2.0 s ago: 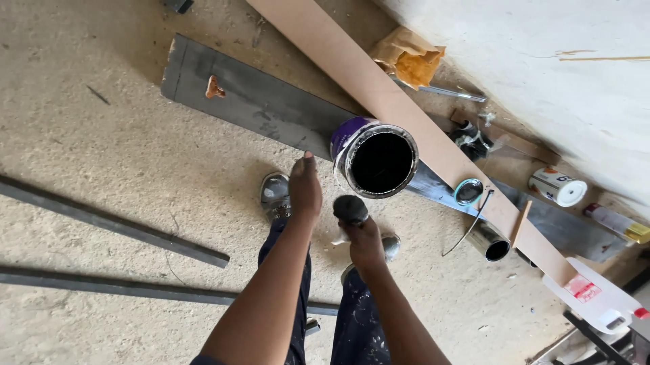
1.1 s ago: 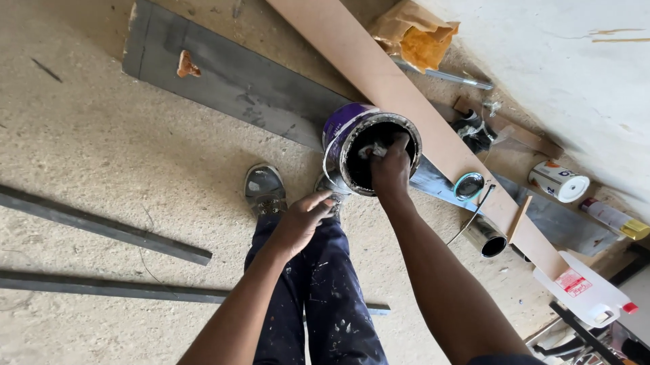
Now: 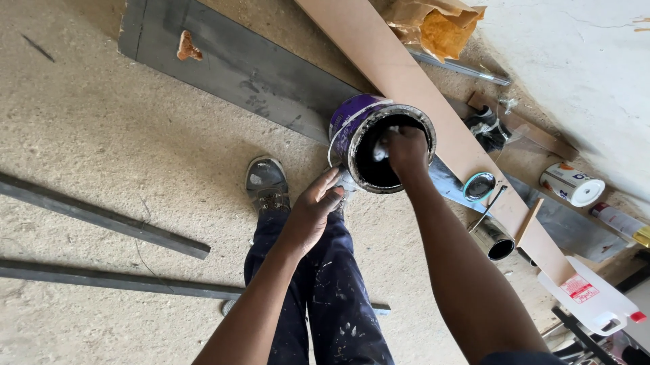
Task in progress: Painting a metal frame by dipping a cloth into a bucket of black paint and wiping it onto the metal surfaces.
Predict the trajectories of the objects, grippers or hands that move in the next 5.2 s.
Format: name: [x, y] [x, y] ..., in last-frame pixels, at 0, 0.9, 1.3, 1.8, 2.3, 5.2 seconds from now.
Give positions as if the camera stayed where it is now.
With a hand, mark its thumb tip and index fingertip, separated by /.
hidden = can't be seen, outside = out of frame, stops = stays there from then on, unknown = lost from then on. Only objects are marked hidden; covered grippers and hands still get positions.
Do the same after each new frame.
paint-soaked cloth wad: [382, 148] [379, 155] [377, 138] [381, 156] [374, 166] hidden
left hand: [342, 185]/[335, 164] [344, 195]/[346, 179] [343, 197]/[346, 185] [351, 203]/[355, 191] [350, 217]/[355, 202] unknown
right hand: [385, 133]/[389, 134] [386, 144]/[388, 146] [372, 137]/[382, 135] [391, 146]/[392, 147] [379, 146]/[380, 149] unknown

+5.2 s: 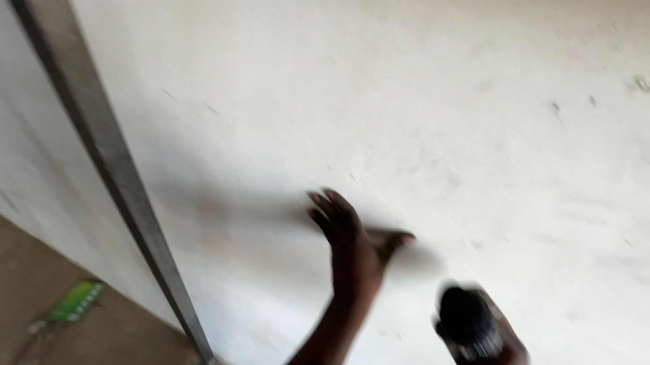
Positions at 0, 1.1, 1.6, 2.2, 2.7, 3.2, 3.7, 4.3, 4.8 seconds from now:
paint-soaked cloth wad: [467, 319] outside hidden hidden hidden hidden hidden outside outside
left hand: [418, 241]/[330, 194] [511, 315]/[471, 216] outside outside outside outside unknown
right hand: [475, 359]/[460, 341] outside unknown

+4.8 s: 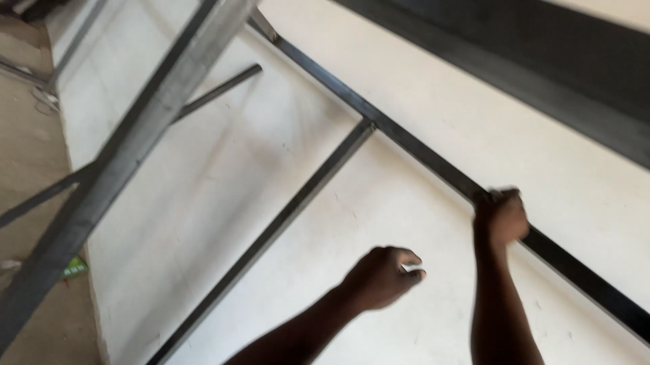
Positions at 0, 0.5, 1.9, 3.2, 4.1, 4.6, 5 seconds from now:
paint-soaked cloth wad: [498, 197] outside [386, 126] [374, 121] [306, 173] [373, 121] [467, 194]
left hand: [423, 273]/[418, 263] [427, 314]/[423, 301] [307, 182]/[311, 172] [288, 180]/[293, 174] [271, 186]/[277, 182] [310, 193]/[314, 185] [325, 197]/[326, 195]
right hand: [481, 193]/[498, 199] outside [386, 125]/[394, 126] [381, 119]/[380, 119] [305, 169]/[302, 176] [381, 128]/[381, 122] [466, 200]/[473, 197]

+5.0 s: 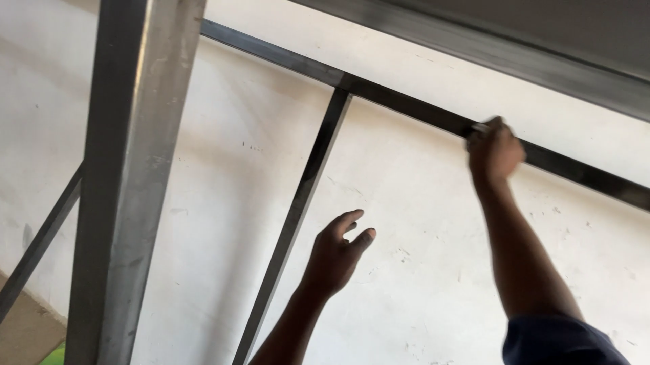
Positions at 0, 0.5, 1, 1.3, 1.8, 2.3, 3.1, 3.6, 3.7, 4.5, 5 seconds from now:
paint-soaked cloth wad: [479, 131] [589, 207] [416, 187] [360, 127] [348, 123] [339, 136] [306, 185] [296, 321] [318, 344] outside outside
left hand: [374, 230]/[361, 214] [395, 242]/[386, 220] [385, 258]/[379, 237] [344, 244]/[339, 227] [318, 237]/[314, 222] [315, 235]/[307, 226] [263, 282]/[259, 277] outside/[248, 362] outside outside outside
right hand: [479, 137]/[488, 132] [599, 206]/[627, 206] [414, 188]/[419, 179] [362, 134]/[362, 119] [356, 126]/[355, 120] [343, 136]/[341, 131] [305, 191]/[310, 186] [301, 306]/[300, 318] [321, 330]/[323, 341] outside outside

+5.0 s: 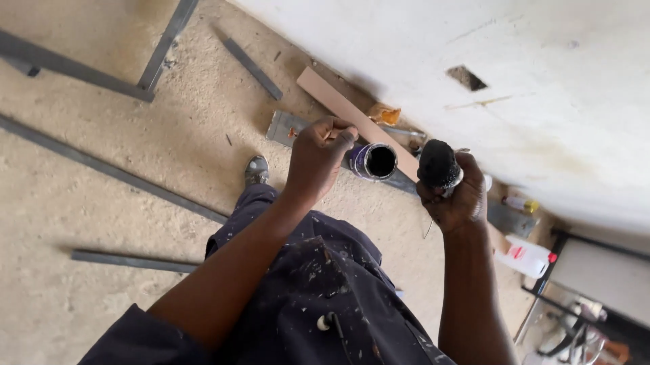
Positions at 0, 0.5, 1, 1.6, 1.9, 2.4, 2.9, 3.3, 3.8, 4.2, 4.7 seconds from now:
paint-soaked cloth wad: [439, 167] [453, 182] [470, 184] [448, 177] [408, 181] [388, 171] [384, 163] stops
left hand: [355, 132]/[358, 130] [412, 141]/[413, 145] [452, 147]/[449, 148] [439, 158]/[437, 158] [397, 173]/[395, 176] [372, 180]/[371, 184] [377, 170]/[376, 174] [375, 167]/[375, 172] [374, 169]/[373, 174] [375, 166]/[374, 170] [378, 163]/[377, 168]
right hand: [459, 150]/[453, 169] [465, 184]/[457, 178] [481, 180]/[478, 179] [455, 176]/[452, 178] [413, 178]/[412, 177] [391, 169]/[394, 170] [382, 161]/[386, 159] [382, 159]/[381, 160] [379, 157]/[379, 163] [385, 155]/[383, 159] [386, 156]/[386, 156]

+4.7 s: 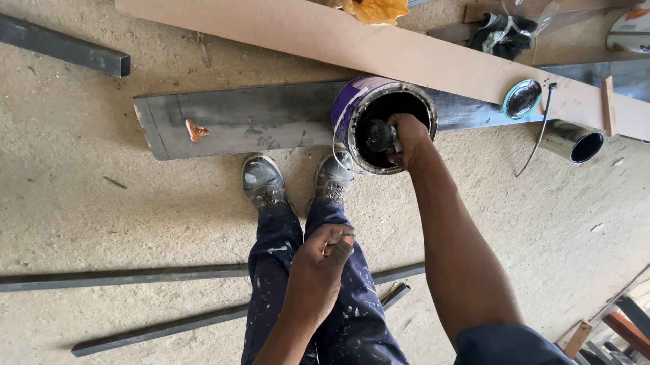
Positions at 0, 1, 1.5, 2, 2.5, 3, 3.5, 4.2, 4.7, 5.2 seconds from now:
paint-soaked cloth wad: [382, 137] [376, 137] [380, 118] [379, 120] [381, 141] [381, 149] [371, 146] [376, 134] [382, 147] [379, 136]
right hand: [391, 126]/[391, 125] [387, 130]/[383, 132] [384, 116]/[384, 118] [385, 120]/[380, 121] [391, 125]/[379, 133] [383, 131]/[388, 136] [365, 141]/[379, 130] [383, 125]/[381, 133] [392, 135]/[392, 133] [383, 126]/[385, 137]

